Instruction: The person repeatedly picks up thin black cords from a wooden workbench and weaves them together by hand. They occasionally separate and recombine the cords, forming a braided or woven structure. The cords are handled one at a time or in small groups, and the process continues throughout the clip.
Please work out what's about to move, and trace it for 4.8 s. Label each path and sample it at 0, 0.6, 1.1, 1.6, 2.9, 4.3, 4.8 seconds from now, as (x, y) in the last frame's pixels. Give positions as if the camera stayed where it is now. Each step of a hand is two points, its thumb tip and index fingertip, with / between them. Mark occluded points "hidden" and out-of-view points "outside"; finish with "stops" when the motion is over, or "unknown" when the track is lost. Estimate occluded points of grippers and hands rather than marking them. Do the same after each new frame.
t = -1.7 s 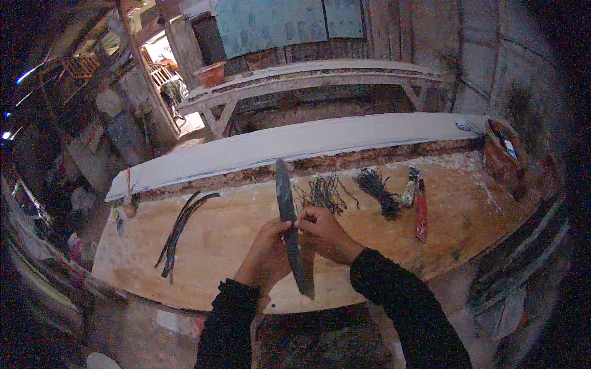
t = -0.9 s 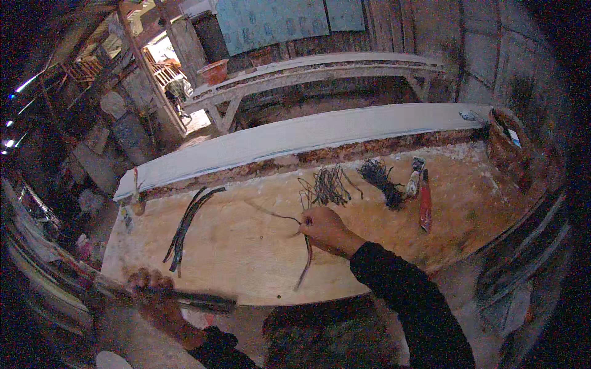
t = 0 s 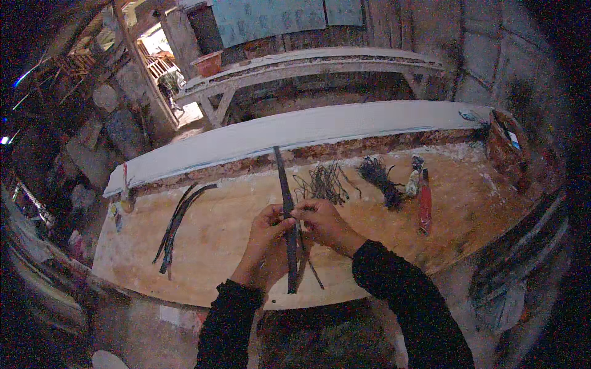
black fiber strip worked into cord: (290, 220) (291, 222) (293, 227) (291, 229) (131, 236) (291, 220) (232, 217)
narrow black fiber strip: hidden hidden hidden hidden (300, 231) hidden (295, 244)
left hand: (293, 219)/(290, 210) (290, 218)/(288, 216) (290, 222)/(291, 219) (284, 222)/(287, 222) (134, 245)/(138, 234) (285, 220)/(284, 216) (199, 214)/(208, 210)
right hand: (292, 213)/(293, 216) (293, 220)/(296, 219) (292, 224)/(299, 221) (287, 230)/(293, 231) (298, 221)/(304, 220) (287, 223)/(292, 222) (299, 222)/(305, 220)

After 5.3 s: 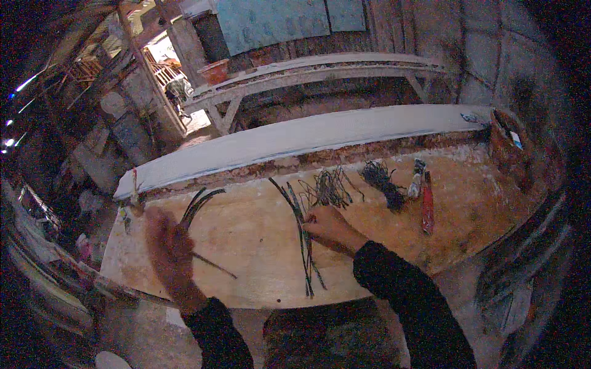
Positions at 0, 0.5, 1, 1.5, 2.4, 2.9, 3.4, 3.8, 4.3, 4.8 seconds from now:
black fiber strip worked into cord: (185, 251) (279, 207) (283, 201) (294, 188) (302, 209) (302, 208) (303, 208) (300, 209) (294, 208) (295, 211)
slender black fiber strand: (298, 217) (272, 200) stops
left hand: (148, 223)/(157, 222) (288, 209)/(288, 204) (290, 217)/(279, 199) (276, 215)/(261, 195) (301, 208)/(301, 210) (302, 210)/(304, 211) (303, 213)/(308, 210) (300, 211)/(305, 214) (299, 215)/(301, 214) (294, 209)/(296, 212)
right hand: (304, 224)/(308, 224) (315, 193)/(305, 205) (310, 210)/(312, 220) (337, 180)/(333, 188) (305, 215)/(307, 215) (305, 213)/(306, 210) (305, 215)/(306, 214) (305, 217)/(305, 215) (304, 222)/(297, 217) (301, 222)/(299, 219)

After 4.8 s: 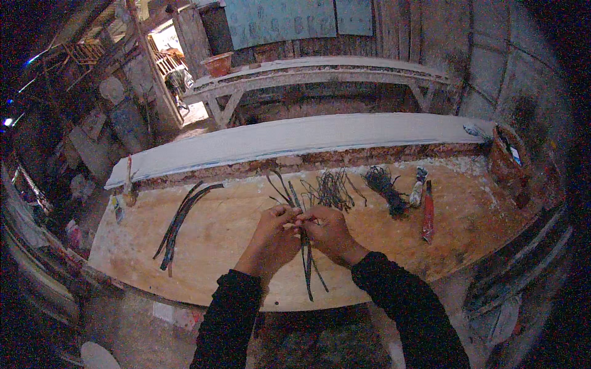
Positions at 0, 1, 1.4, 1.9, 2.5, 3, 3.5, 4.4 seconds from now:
left hand: (296, 208)/(297, 212) (297, 209)/(291, 209) (295, 212)/(294, 212) (297, 209)/(293, 205) (302, 214)/(290, 196) (306, 215)/(293, 197) (301, 216)/(296, 201) (301, 212)/(300, 211)
right hand: (302, 222)/(299, 219) (303, 213)/(306, 214) (302, 227)/(296, 219) (303, 220)/(298, 210) (304, 208)/(303, 210) (305, 208)/(304, 209) (304, 214)/(302, 207) (304, 210)/(301, 212)

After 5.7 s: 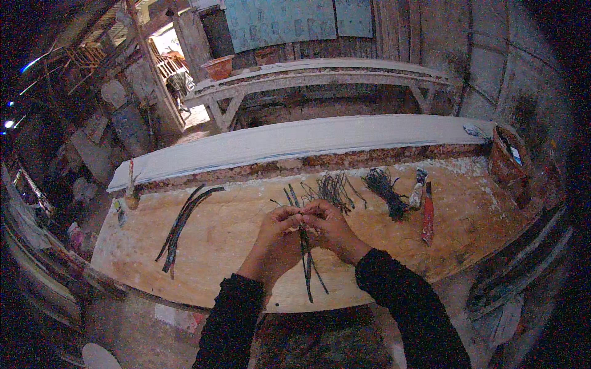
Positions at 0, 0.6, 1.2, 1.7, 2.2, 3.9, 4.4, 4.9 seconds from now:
black fiber strip worked into cord: (301, 216) (301, 218) (302, 214) (302, 220) (302, 212) (300, 214) (304, 205) (279, 218)
left hand: (301, 215)/(301, 212) (295, 210)/(294, 208) (303, 212)/(308, 206) (298, 215)/(298, 214) (300, 215)/(297, 207) (290, 214)/(282, 198) (288, 212)/(285, 209) (277, 202)/(274, 202)
right hand: (303, 215)/(301, 213) (305, 218)/(309, 215) (303, 216)/(305, 213) (302, 218)/(307, 216) (307, 212)/(311, 209) (314, 214)/(313, 204) (320, 204)/(320, 199) (294, 247)/(286, 242)

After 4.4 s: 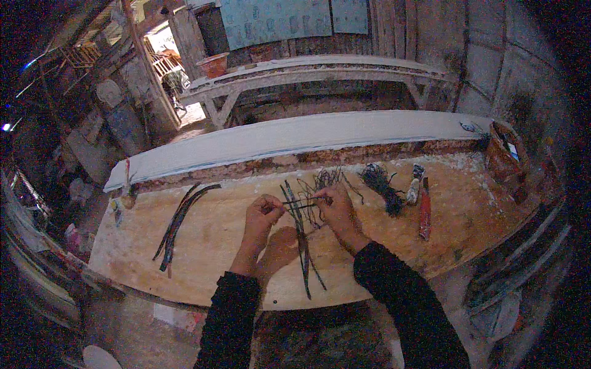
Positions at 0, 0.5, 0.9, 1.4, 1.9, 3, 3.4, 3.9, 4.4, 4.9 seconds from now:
black fiber strip worked into cord: (299, 204) (274, 217) (289, 217) (308, 205) (274, 219) (301, 201) (279, 215) (289, 214) (313, 209) (280, 214)
left hand: (284, 211)/(280, 208) (272, 201)/(269, 200) (289, 210)/(287, 210) (298, 221)/(291, 221) (271, 202)/(268, 204) (288, 210)/(284, 211) (273, 202)/(271, 203) (282, 208)/(279, 208) (307, 229)/(302, 228) (272, 201)/(269, 202)
right hand: (315, 202)/(315, 198) (289, 246)/(282, 242) (295, 230)/(299, 227) (315, 196)/(314, 192) (285, 244)/(280, 242) (319, 195)/(321, 192) (289, 241)/(285, 242) (298, 224)/(302, 221) (323, 193)/(324, 188) (292, 233)/(290, 230)

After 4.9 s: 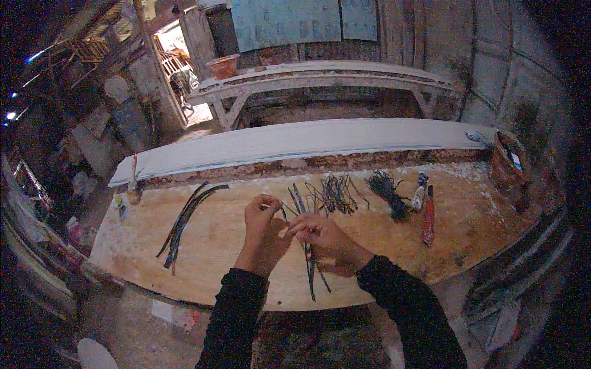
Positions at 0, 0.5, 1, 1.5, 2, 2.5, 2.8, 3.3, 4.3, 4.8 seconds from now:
black fiber strip worked into cord: (284, 216) (295, 215) (318, 211) (286, 215) (293, 216) (319, 210) (314, 210) (277, 217) (323, 217) (313, 208)
left hand: (278, 203)/(275, 204) (288, 211)/(285, 212) (314, 227)/(309, 228) (282, 201)/(278, 203) (290, 208)/(287, 209) (316, 230)/(313, 229) (310, 221)/(305, 223) (276, 202)/(272, 205) (318, 235)/(316, 233) (302, 221)/(300, 226)
right hand: (296, 235)/(295, 232) (303, 223)/(305, 220) (328, 196)/(327, 192) (293, 238)/(291, 235) (302, 226)/(303, 225) (328, 196)/(329, 190) (323, 200)/(324, 194) (286, 250)/(280, 244) (321, 199)/(324, 197) (320, 198)/(322, 197)

